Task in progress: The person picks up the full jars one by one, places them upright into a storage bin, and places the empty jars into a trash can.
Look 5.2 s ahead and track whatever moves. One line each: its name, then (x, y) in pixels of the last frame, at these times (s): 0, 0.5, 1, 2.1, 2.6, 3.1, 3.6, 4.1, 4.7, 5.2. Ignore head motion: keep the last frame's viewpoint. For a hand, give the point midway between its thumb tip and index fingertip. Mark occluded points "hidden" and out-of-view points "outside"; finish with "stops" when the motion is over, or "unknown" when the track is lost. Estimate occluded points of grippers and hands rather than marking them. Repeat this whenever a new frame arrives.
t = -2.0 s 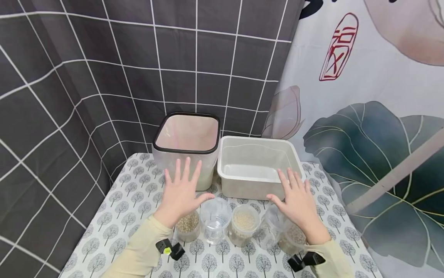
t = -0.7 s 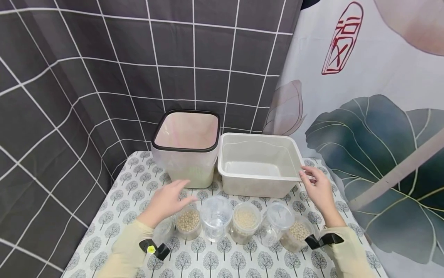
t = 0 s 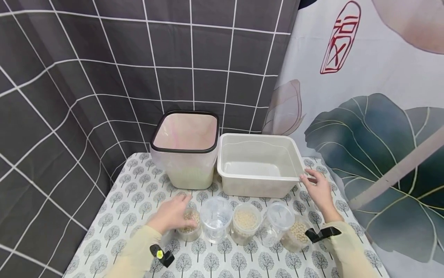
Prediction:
short clear jar of beans: (189, 224) (190, 224) (192, 223) (187, 209) (187, 194) (196, 184) (214, 177) (230, 169) (242, 160) (243, 158)
left hand: (196, 211) (199, 218) (198, 223) (192, 203) (193, 189) (202, 177) (222, 169) (237, 164) (249, 152) (252, 151)

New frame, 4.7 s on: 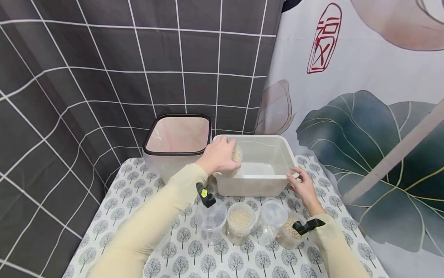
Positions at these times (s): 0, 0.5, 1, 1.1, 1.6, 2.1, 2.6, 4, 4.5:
short clear jar of beans: (232, 159) (234, 158) (232, 162) (232, 163) (232, 165) hidden hidden (227, 171) (227, 171)
left hand: (240, 152) (243, 150) (240, 154) (239, 155) (238, 160) (236, 165) (237, 162) (243, 196) (249, 211)

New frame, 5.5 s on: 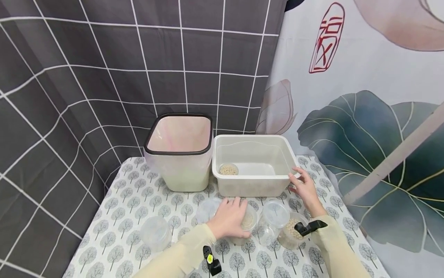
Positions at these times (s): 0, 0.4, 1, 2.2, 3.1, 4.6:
tall clear jar of grain: (243, 222) (245, 221) (246, 207) (256, 177) (251, 152) (251, 162)
left hand: (252, 219) (253, 216) (253, 200) (265, 169) (260, 139) (259, 160)

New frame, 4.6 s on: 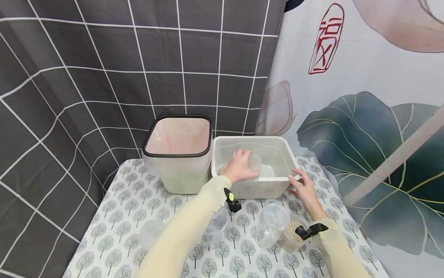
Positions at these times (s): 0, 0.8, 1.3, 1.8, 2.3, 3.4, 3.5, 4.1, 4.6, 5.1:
left hand: (259, 162) (253, 165) (255, 164) (256, 168) (270, 176) (327, 217) (328, 221) (326, 236) (316, 236) (307, 230)
right hand: (295, 173) (295, 173) (295, 173) (298, 171) (305, 173) (326, 180) (328, 180) (329, 184) (327, 185) (326, 186)

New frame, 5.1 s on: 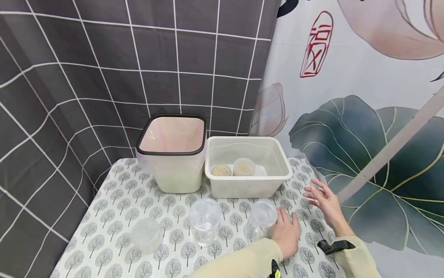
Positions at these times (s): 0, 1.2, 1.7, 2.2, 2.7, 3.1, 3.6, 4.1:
short clear jar of pale beans: hidden (305, 230) (308, 215) (297, 188) (282, 163) (278, 158) (276, 159) (275, 161)
left hand: (298, 228) (311, 227) (316, 215) (306, 186) (290, 159) (285, 154) (282, 155) (280, 160)
right hand: (316, 184) (320, 181) (318, 180) (310, 177) (297, 172) (289, 172) stops

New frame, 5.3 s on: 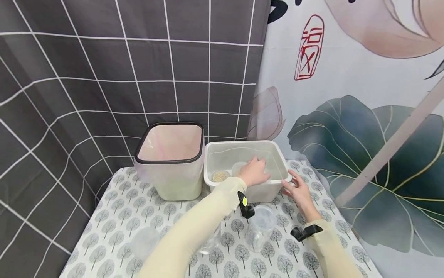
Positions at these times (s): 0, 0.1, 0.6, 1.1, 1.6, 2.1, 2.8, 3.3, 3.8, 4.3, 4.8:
tall empty clear jar: (261, 227) (261, 227) (261, 227) (261, 227) (261, 227) (261, 227) (261, 227) (261, 227) (257, 226) (254, 222) (263, 201)
left hand: (271, 168) (272, 168) (269, 168) (261, 166) (240, 162) (210, 152) (159, 150) (153, 158) stops
right hand: (290, 175) (289, 175) (292, 174) (293, 174) (281, 182) (273, 201) (264, 216) (263, 220) (260, 224) (261, 219) (274, 199)

